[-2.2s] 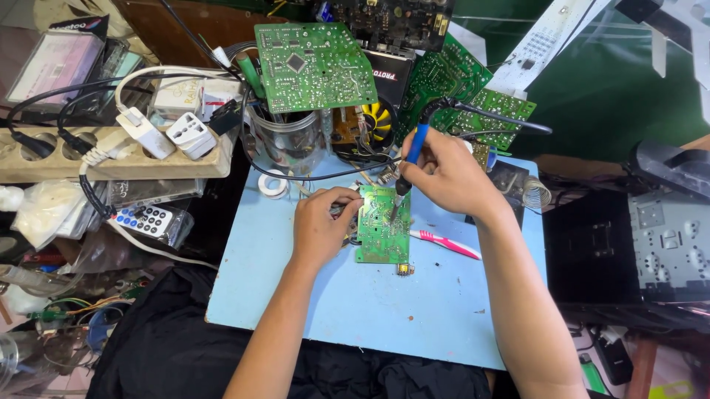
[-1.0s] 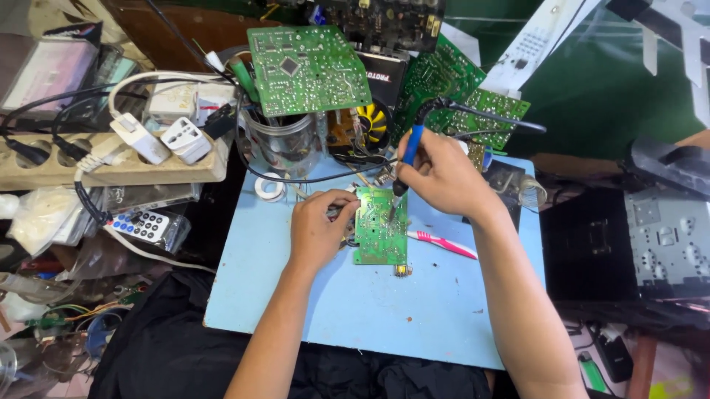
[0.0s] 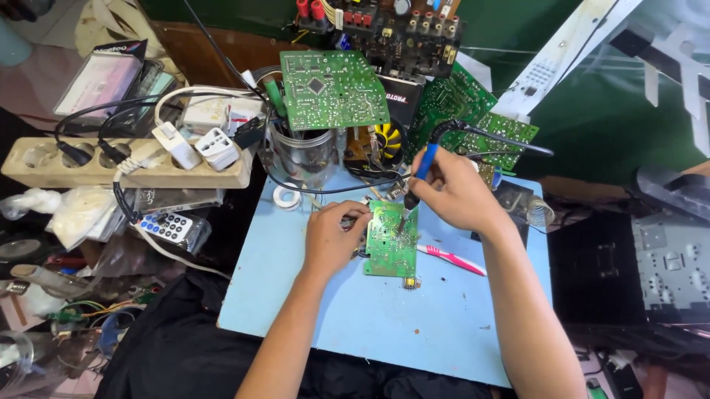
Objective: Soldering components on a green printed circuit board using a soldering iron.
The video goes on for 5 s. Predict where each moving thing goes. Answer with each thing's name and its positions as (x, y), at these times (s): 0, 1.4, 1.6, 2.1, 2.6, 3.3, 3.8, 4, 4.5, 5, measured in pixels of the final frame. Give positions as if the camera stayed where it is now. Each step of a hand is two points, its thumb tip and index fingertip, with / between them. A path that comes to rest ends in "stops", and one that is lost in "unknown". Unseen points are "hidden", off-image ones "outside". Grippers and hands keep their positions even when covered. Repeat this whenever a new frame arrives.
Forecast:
blue-handled soldering iron: (422, 170) (404, 172) (403, 171) (404, 178) (410, 171) (407, 171) (407, 169) (408, 169) (410, 168) (417, 168)
right hand: (413, 185)/(413, 173) (394, 185)/(391, 178) (393, 189)/(390, 183) (399, 190)/(384, 161) (405, 184)/(394, 152) (402, 184)/(392, 160) (403, 182)/(393, 158) (403, 181)/(393, 157) (405, 182)/(396, 157) (408, 183)/(408, 169)

